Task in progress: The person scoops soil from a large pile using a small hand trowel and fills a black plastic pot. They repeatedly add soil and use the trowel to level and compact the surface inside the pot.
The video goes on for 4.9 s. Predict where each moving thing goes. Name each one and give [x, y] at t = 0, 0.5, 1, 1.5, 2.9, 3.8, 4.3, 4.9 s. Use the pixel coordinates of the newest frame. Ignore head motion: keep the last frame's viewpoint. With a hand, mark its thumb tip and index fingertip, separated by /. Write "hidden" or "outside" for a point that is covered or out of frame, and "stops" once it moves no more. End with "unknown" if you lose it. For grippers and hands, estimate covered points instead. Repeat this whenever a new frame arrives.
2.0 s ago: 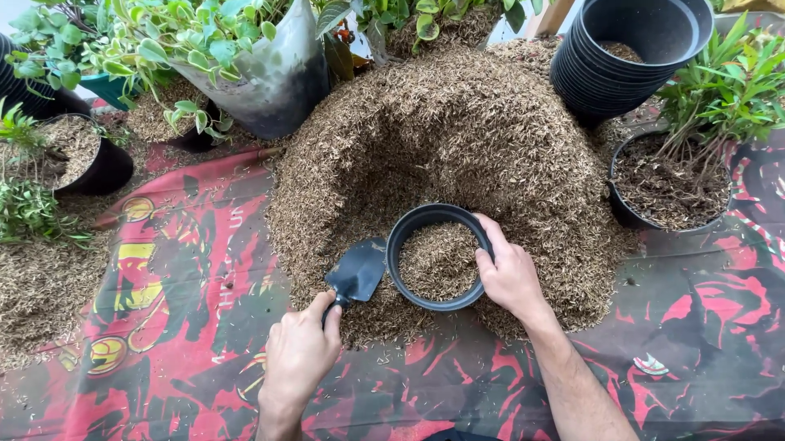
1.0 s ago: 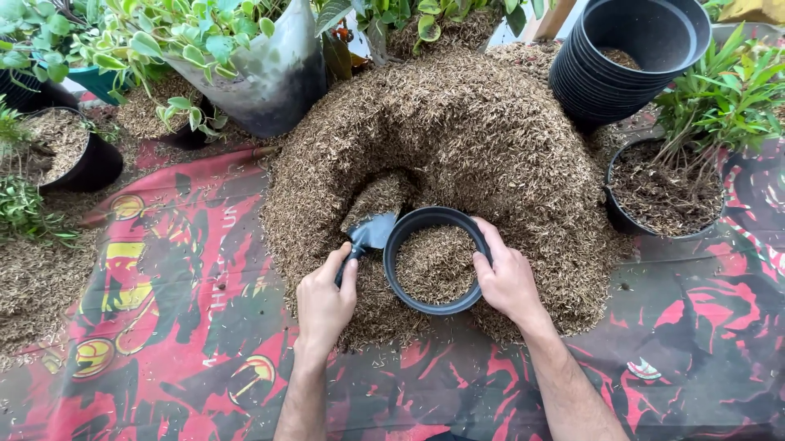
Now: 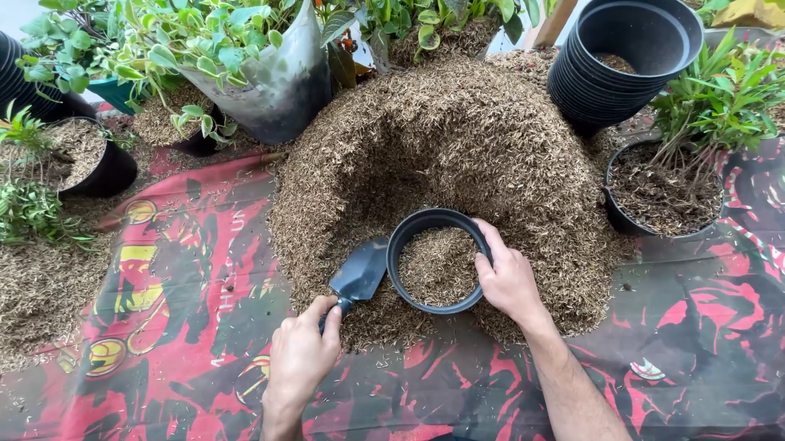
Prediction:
small black hand trowel: [353, 283] [371, 246] [376, 238] [365, 245] [374, 241] [363, 259] [345, 265] [373, 247]
left hand: [336, 312]/[336, 304] [357, 261]/[360, 259] [368, 252]/[368, 248] [350, 270]/[348, 257] [367, 253]/[369, 247] [343, 288]/[343, 268] [324, 296]/[324, 286] [362, 259]/[366, 257]

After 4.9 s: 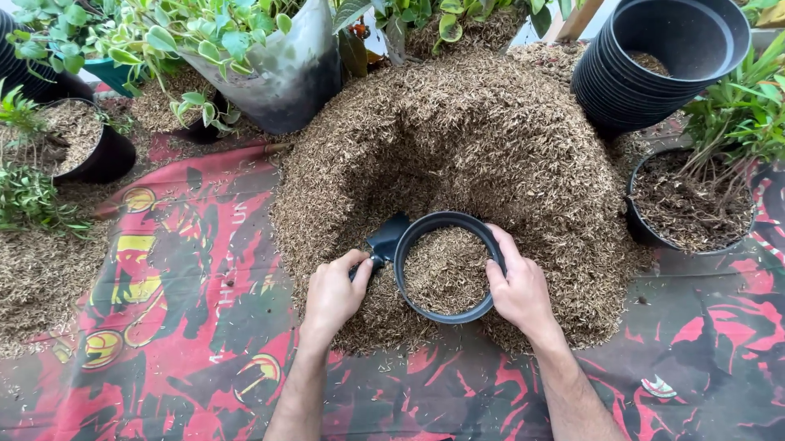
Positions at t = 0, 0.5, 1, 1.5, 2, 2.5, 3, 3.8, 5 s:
small black hand trowel: [380, 249] [382, 242] [366, 241] [360, 258] [362, 269] [386, 235] [367, 240] [352, 267] [379, 249]
left hand: [369, 261]/[372, 258] [371, 258]/[376, 251] [344, 268]/[347, 256] [335, 298]/[330, 279] [348, 287]/[344, 287] [378, 246]/[381, 245] [346, 267]/[350, 258] [328, 304]/[327, 294] [362, 264]/[365, 263]

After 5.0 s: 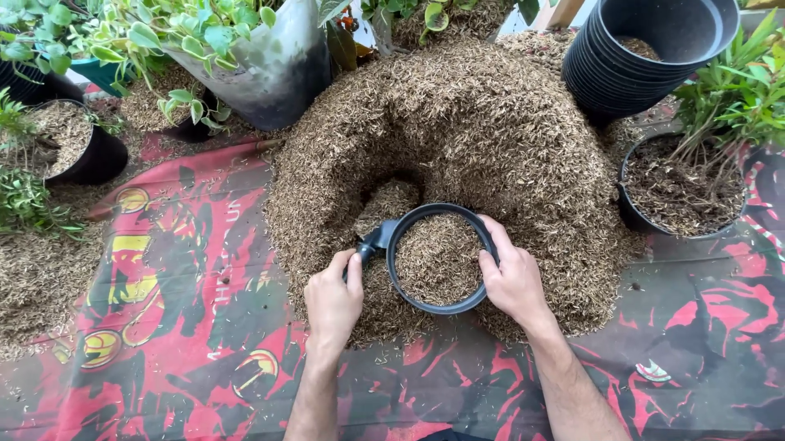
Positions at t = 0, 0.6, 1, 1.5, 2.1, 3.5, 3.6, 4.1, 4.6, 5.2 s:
small black hand trowel: [372, 243] [375, 264] [352, 257] [381, 258] [481, 268] [457, 227] [456, 232] [477, 233] [449, 237] [441, 233]
left hand: [355, 258]/[358, 257] [358, 305]/[350, 284] [325, 302]/[323, 288] [353, 327]/[349, 306] [420, 273]/[392, 237] [427, 301]/[381, 263] [427, 300]/[381, 261] [417, 292]/[386, 247] [408, 275]/[383, 228] [401, 283]/[383, 246]
right hand: [483, 257]/[472, 220] [485, 253]/[479, 217] [487, 254]/[480, 217] [443, 292]/[445, 266] [494, 297]/[501, 305] [462, 207]/[475, 232] [461, 210]/[480, 245] [496, 209]/[511, 249] [452, 218]/[474, 258] [441, 214]/[466, 255]

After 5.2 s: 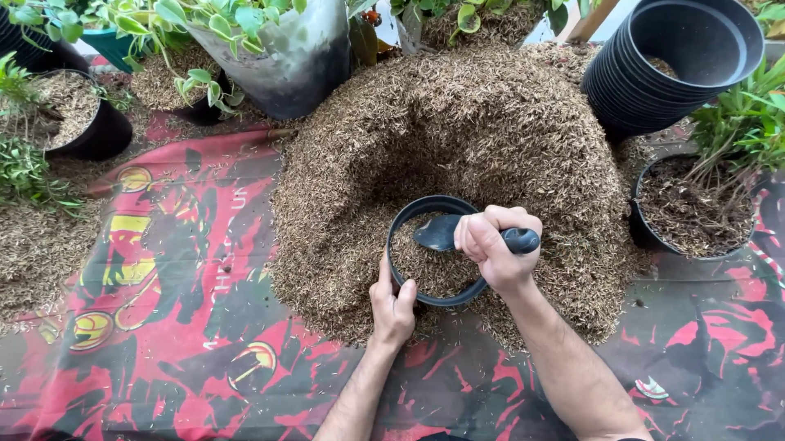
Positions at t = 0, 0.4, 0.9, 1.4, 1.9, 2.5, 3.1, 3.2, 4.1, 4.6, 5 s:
small black hand trowel: [464, 235] [466, 242] [471, 233] [494, 235] [473, 235] [508, 241] [480, 239] [487, 241] [482, 247] [474, 239] [483, 245]
left hand: [409, 283]/[392, 244] [432, 292]/[390, 258] [402, 261]/[405, 231] [438, 303]/[400, 271] [409, 274]/[391, 237] [399, 267]/[395, 230] [425, 293]/[396, 255] [416, 290]/[396, 253] [425, 295]/[398, 255] [398, 266]/[405, 255] [416, 285]/[394, 250]
right hand: [466, 216]/[487, 259] [479, 227]/[487, 263] [478, 205]/[493, 252] [517, 209]/[521, 254] [486, 211]/[495, 259] [535, 215]/[538, 263] [500, 215]/[508, 258] [512, 217]/[518, 259] [498, 226]/[504, 270] [484, 210]/[494, 257] [502, 222]/[509, 265]

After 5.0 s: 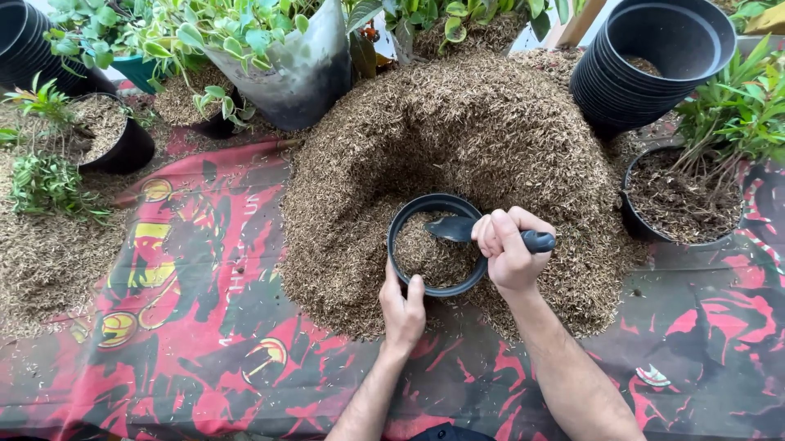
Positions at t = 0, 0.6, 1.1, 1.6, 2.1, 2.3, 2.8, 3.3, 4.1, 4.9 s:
small black hand trowel: [475, 232] [460, 227] [489, 225] [466, 229] [486, 219] [463, 220] [475, 229] [457, 233] stops
left hand: [417, 277]/[396, 246] [400, 252]/[394, 229] [396, 261]/[403, 241] [399, 251]/[396, 231] [395, 255]/[403, 268] [394, 247]/[401, 264] [403, 269]/[397, 240] [391, 248]/[400, 238] [390, 256]/[391, 230] [394, 255]/[401, 239]
right hand: [491, 210]/[499, 249] [475, 204]/[477, 247] [515, 199]/[516, 240] [479, 203]/[483, 246] [511, 189]/[513, 231] [477, 191]/[481, 232] [496, 204]/[501, 243] [470, 212]/[480, 254] [465, 214]/[479, 256] [463, 223]/[468, 255]

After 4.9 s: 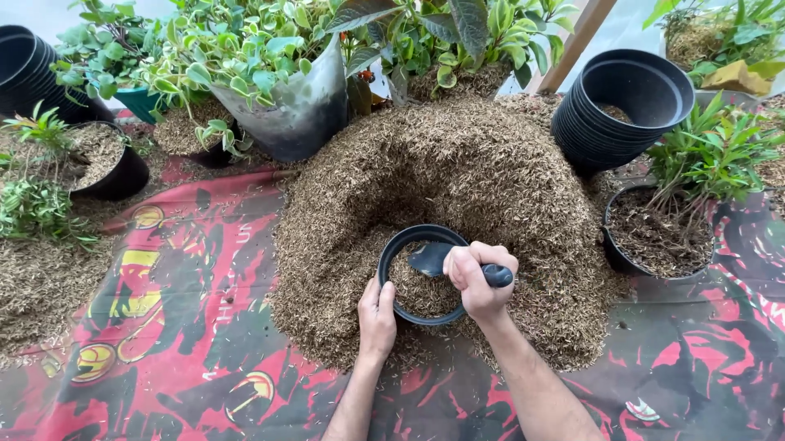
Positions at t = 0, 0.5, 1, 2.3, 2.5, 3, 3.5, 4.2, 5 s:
small black hand trowel: [450, 263] [467, 265] [448, 260] [483, 250] [478, 258] [462, 249] [469, 269] [472, 290] [464, 296]
left hand: [387, 283]/[394, 267] [397, 300]/[382, 269] [391, 286]/[382, 258] [386, 281]/[388, 253] [385, 283]/[390, 257] [397, 293]/[392, 267] [394, 293]/[390, 267] [393, 292]/[387, 265] [393, 292]/[385, 261]
right hand: [457, 253]/[462, 285] [488, 257]/[492, 286] [454, 247]/[472, 286] [495, 223]/[508, 261] [469, 230]/[493, 268] [449, 219]/[472, 249] [456, 242]/[478, 277] [465, 269]/[492, 306] [463, 274]/[491, 313]

